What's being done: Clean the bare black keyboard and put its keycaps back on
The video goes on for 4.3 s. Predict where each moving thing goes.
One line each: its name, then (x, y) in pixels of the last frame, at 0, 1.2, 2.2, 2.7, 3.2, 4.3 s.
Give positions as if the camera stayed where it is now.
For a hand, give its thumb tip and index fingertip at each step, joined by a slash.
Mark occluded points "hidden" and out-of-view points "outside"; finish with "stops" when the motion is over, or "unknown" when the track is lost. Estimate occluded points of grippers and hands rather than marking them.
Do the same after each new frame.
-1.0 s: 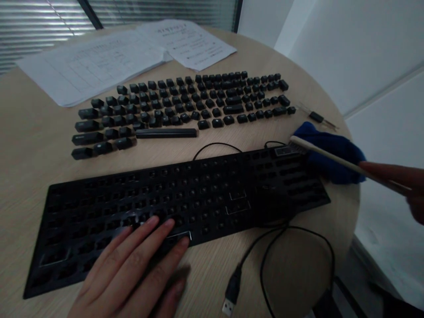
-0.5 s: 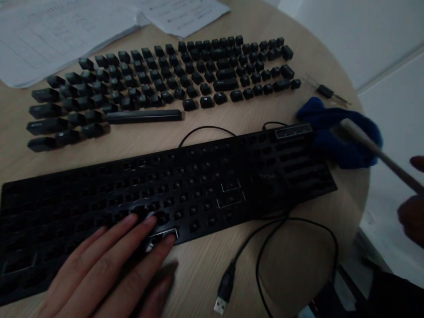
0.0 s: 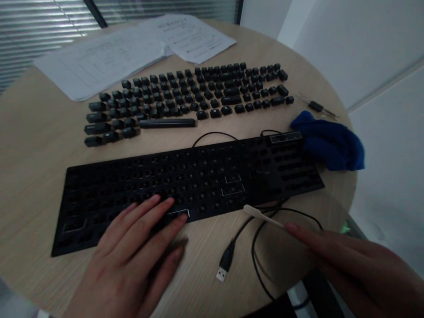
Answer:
white toothbrush: hidden (275, 189) (276, 185) (281, 185) (279, 186) (308, 209)
left hand: (172, 247)/(185, 220) (170, 250)/(183, 224) (172, 250)/(183, 222) (173, 250)/(183, 223) (171, 251)/(182, 221) (168, 244)/(175, 217)

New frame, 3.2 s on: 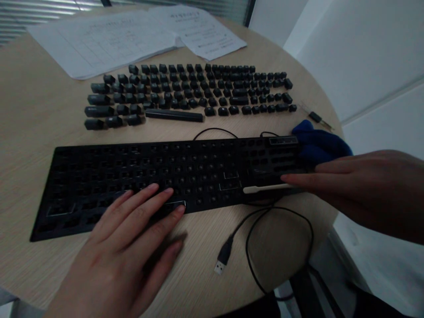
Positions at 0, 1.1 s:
white toothbrush: (280, 186) (304, 210)
left hand: (169, 243)/(184, 213) (165, 237)/(175, 209)
right hand: (324, 184)/(286, 182) (333, 243)/(312, 207)

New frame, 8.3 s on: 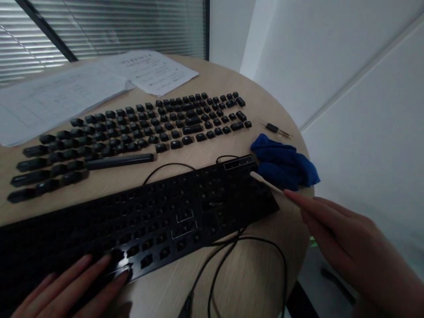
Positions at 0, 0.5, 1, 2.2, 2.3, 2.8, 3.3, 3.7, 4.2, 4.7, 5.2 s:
white toothbrush: (281, 192) (250, 232) (261, 217) (271, 256) (281, 276) (270, 256) (249, 144) (226, 150) (147, 309) outside outside
blue cleaning cloth: (284, 163) (284, 163) (284, 163) (284, 163) (284, 163) (284, 163) (284, 163) (284, 163) (284, 163) (281, 173) (282, 177)
right hand: (306, 217)/(283, 197) (295, 261)/(250, 236) (300, 245)/(265, 217) (316, 288)/(273, 253) (317, 300)/(271, 259) (318, 292)/(276, 257) (264, 145)/(256, 146) (243, 147)/(238, 149) (165, 306)/(164, 306) (276, 156)/(269, 145) (284, 160)/(270, 150)

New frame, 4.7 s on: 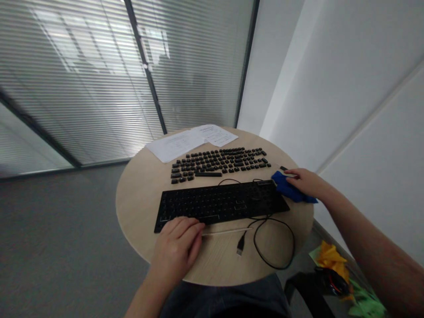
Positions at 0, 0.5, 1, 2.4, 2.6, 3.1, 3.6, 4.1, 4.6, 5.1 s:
white toothbrush: (224, 232) (224, 232) (224, 232) (224, 232) (224, 232) (224, 232) (224, 232) (217, 233) (210, 205) (205, 193)
blue cleaning cloth: (290, 188) (291, 189) (169, 210) (177, 211) (178, 210) (283, 192) (288, 190) (292, 189) stops
left hand: (196, 232)/(203, 225) (165, 230)/(164, 216) (164, 238)/(163, 227) (163, 234)/(161, 222) (161, 234)/(160, 221) (158, 235)/(160, 220) (158, 235)/(158, 220) (201, 246)/(202, 235) (173, 240)/(173, 229) (144, 250)/(159, 239)
right hand: (286, 177)/(282, 173) (290, 179)/(282, 175) (169, 203)/(158, 197) (181, 212)/(173, 204) (186, 217)/(179, 212) (293, 185)/(278, 181) (292, 180)/(281, 178) (227, 241)/(223, 241) (222, 204)/(213, 207) (218, 194)/(210, 196)

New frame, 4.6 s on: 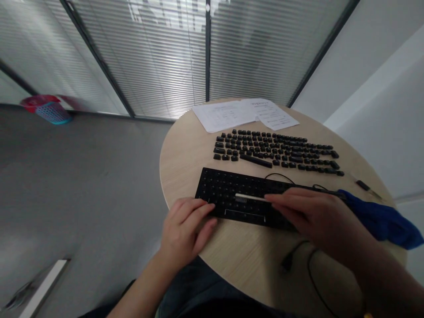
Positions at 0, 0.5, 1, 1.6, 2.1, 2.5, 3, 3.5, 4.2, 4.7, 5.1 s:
white toothbrush: (262, 200) (254, 180) (250, 186) (250, 190) (249, 193) (250, 189) (244, 177) (238, 174) (231, 169) (229, 164) (228, 161)
left hand: (212, 220)/(215, 209) (183, 220)/(197, 212) stops
right hand: (279, 204)/(263, 201) (273, 189)/(259, 186) (269, 197)/(253, 188) (269, 199)/(253, 193) (279, 214)/(254, 198) (277, 194)/(255, 192) (262, 184)/(248, 181) unknown

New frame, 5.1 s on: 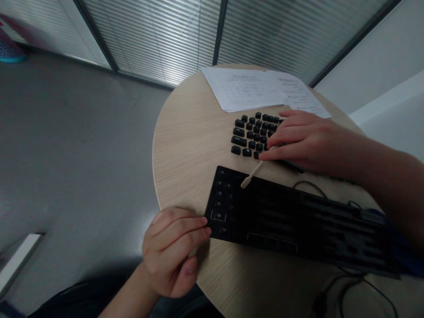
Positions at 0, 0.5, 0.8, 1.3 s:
white toothbrush: (261, 163) (286, 162) (370, 219) (339, 224)
left hand: (193, 260)/(211, 235) (193, 256)/(210, 235) (195, 244)/(211, 235) (210, 198)/(204, 205)
right hand: (277, 150)/(262, 162) (311, 155)/(287, 162) (403, 229)/(376, 217) (351, 235)/(333, 222)

